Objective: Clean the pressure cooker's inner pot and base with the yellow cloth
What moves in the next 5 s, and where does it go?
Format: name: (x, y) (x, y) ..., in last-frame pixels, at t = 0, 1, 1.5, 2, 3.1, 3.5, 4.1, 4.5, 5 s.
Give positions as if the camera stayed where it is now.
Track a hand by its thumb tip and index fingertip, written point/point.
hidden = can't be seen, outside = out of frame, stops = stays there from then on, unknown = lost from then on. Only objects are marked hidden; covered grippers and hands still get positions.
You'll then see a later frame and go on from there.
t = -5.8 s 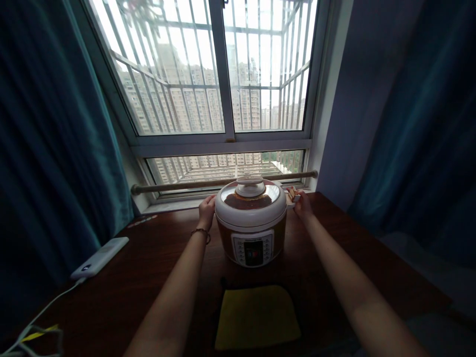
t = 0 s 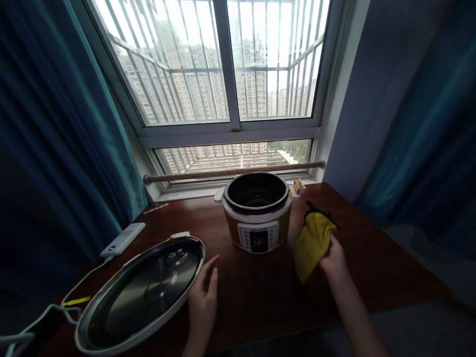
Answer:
black-lined inner pot: (257, 192) (254, 197) (256, 193) (256, 193) (256, 191) (256, 182) (268, 179) (286, 275) (271, 316)
yellow cloth with dark trim: (312, 243) (295, 202) (297, 204) (303, 174) (303, 197) (305, 188) (344, 182) (376, 285) (333, 316)
left hand: (217, 271)/(218, 259) (214, 203)/(218, 205) (216, 194)/(221, 198) (228, 189)/(222, 194) (230, 189)/(221, 194) (226, 173)/(219, 179) unknown
right hand: (327, 230)/(316, 228) (293, 183)/(293, 184) (298, 181)/(297, 183) (306, 160)/(303, 167) (278, 183)/(285, 184) (281, 169)/(287, 169) (317, 139)/(321, 147) (340, 232)/(339, 230) (308, 281)/(311, 272)

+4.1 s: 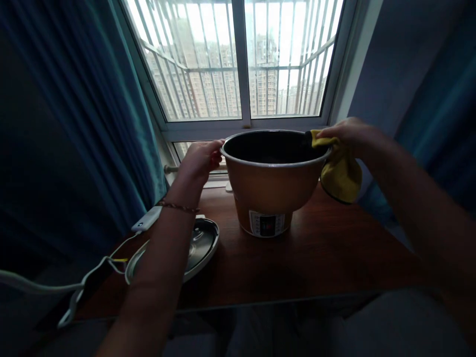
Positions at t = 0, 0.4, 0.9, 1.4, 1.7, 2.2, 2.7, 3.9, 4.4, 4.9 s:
black-lined inner pot: (275, 169) (285, 237) (272, 276) (272, 275) (272, 277) (270, 280) (269, 279) (268, 279) (269, 280) (267, 283)
yellow cloth with dark trim: (339, 172) (356, 249) (323, 281) (321, 281) (323, 283) (351, 280) (307, 299) (296, 250) (279, 237) (305, 266)
right hand: (318, 134)/(321, 142) (330, 208)/(330, 207) (304, 252)/(307, 247) (304, 252)/(306, 248) (310, 252)/(309, 251) (350, 282)/(340, 270) (284, 308)/(280, 315) (292, 260)/(302, 268) (276, 243)/(276, 247) (294, 283)/(303, 296)

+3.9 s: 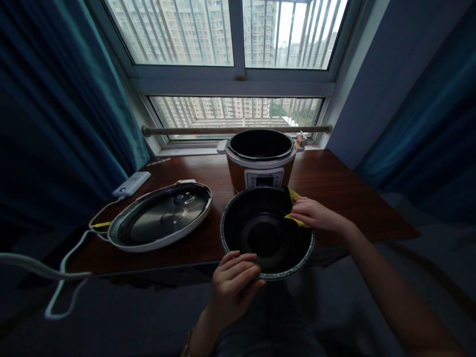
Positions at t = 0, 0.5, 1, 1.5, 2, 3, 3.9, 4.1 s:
yellow cloth with dark trim: (295, 207) (276, 197) (304, 221) (292, 257) (263, 263) (270, 272) (234, 224) (238, 215)
left hand: (261, 279)/(263, 274) (262, 279)/(263, 275) (262, 281)/(263, 276) (254, 282)/(244, 262) (230, 267)/(234, 257) (282, 310)/(278, 271) (235, 235)/(233, 229) (228, 222)/(237, 209)
right hand: (291, 216)/(300, 224) (274, 202)/(273, 207) (292, 237)/(300, 248) (262, 264)/(253, 272) (294, 280)/(286, 258) (307, 249)/(320, 229) (307, 244)/(312, 226) (307, 245)/(312, 225)

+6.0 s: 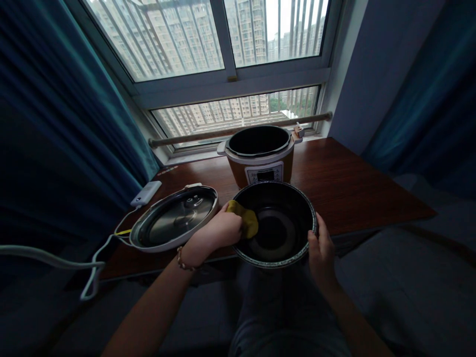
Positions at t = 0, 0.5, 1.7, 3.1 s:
yellow cloth with dark trim: (245, 219) (244, 241) (240, 252) (275, 199)
left hand: (241, 231)/(239, 237) (268, 256)/(268, 264) (234, 208)/(233, 196) (234, 208)/(234, 196)
right hand: (312, 231)/(315, 213) (312, 230)/(314, 213) (311, 230)/(317, 212) (278, 198)/(275, 202)

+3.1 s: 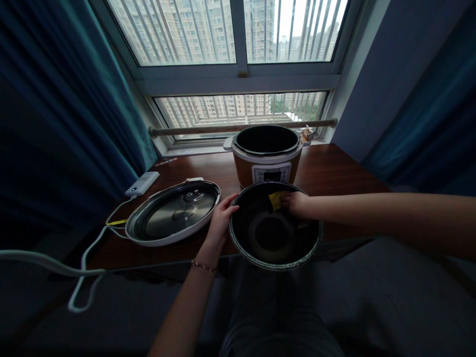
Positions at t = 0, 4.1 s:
right hand: (282, 199)/(280, 203) (316, 225)/(310, 202)

